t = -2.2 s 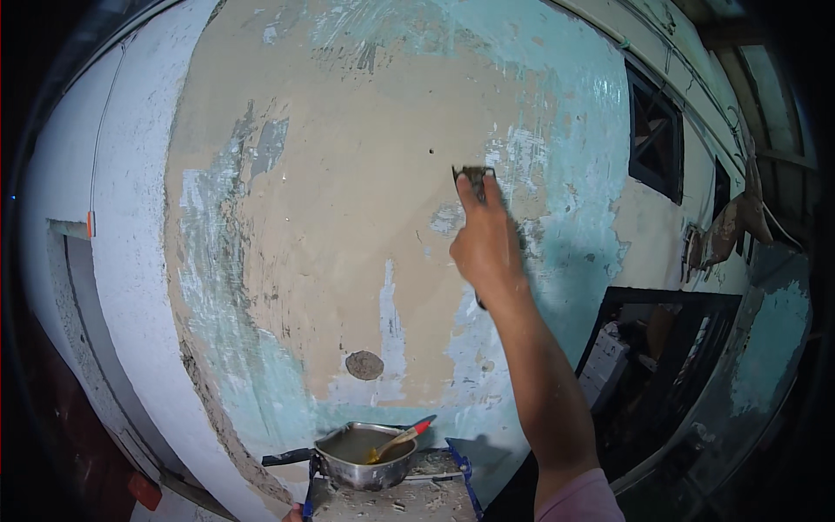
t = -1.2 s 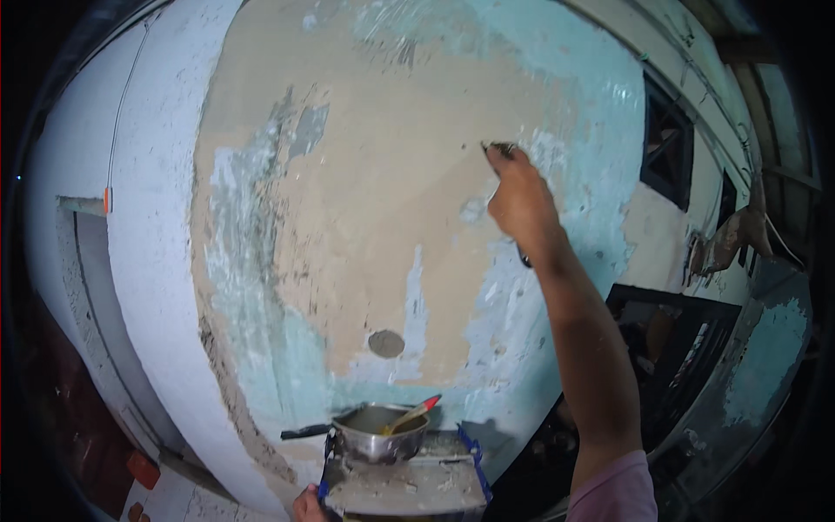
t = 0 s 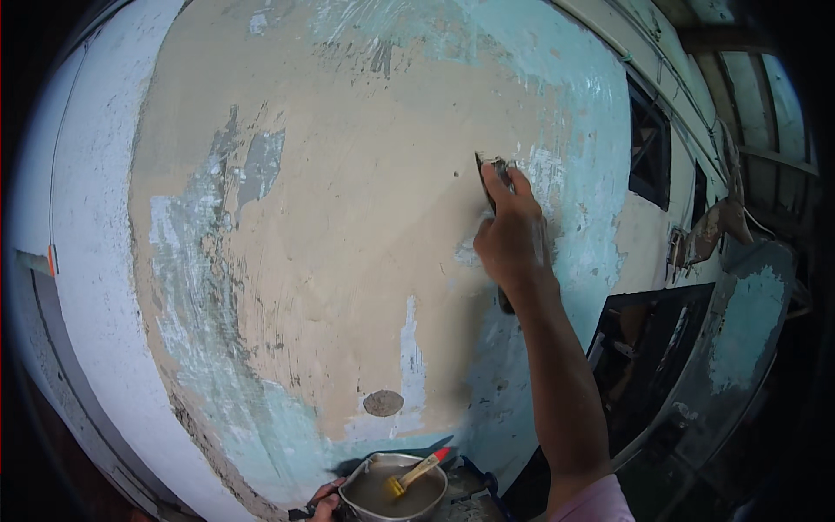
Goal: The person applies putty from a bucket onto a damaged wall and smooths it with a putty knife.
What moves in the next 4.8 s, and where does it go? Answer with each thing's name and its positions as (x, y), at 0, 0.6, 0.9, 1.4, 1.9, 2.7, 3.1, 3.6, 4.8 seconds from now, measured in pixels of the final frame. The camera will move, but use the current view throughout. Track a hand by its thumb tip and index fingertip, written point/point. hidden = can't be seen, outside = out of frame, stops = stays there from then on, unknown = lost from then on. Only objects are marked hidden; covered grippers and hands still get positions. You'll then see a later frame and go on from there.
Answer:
metal putty knife with dark handle: (497, 183) (493, 233) (496, 233) (499, 158) (484, 260) (487, 243) (492, 174) (480, 218) (497, 179)
right hand: (502, 209)/(496, 165) (503, 277)/(491, 222) (506, 280)/(493, 226) (507, 193)/(499, 149) (485, 302)/(478, 253) (490, 295)/(483, 244) (497, 222)/(487, 173) (486, 260)/(476, 213) (502, 227)/(481, 181)

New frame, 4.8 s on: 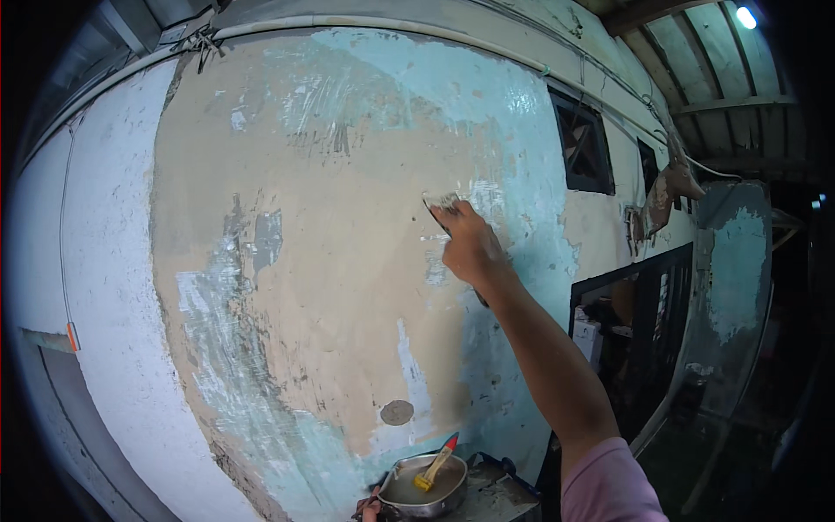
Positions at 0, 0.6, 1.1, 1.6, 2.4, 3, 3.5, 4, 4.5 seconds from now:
metal putty knife with dark handle: (446, 213) (447, 248) (431, 209) (455, 253) (438, 235) (429, 221) (432, 210) (448, 237) (429, 212)
right hand: (458, 250)/(434, 218) (461, 278)/(437, 247) (454, 243)/(428, 217) (473, 278)/(445, 257) (468, 266)/(436, 245) (455, 250)/(427, 231) (462, 242)/(431, 225) (466, 256)/(437, 238) (456, 238)/(427, 219)

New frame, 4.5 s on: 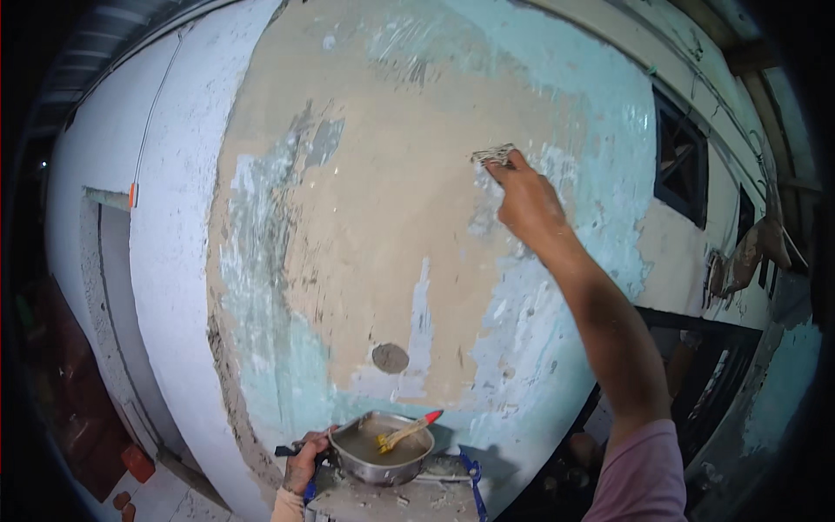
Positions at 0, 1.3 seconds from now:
metal putty knife with dark handle: (497, 161) (519, 253)
right hand: (518, 196)/(494, 167) (532, 294)/(508, 260)

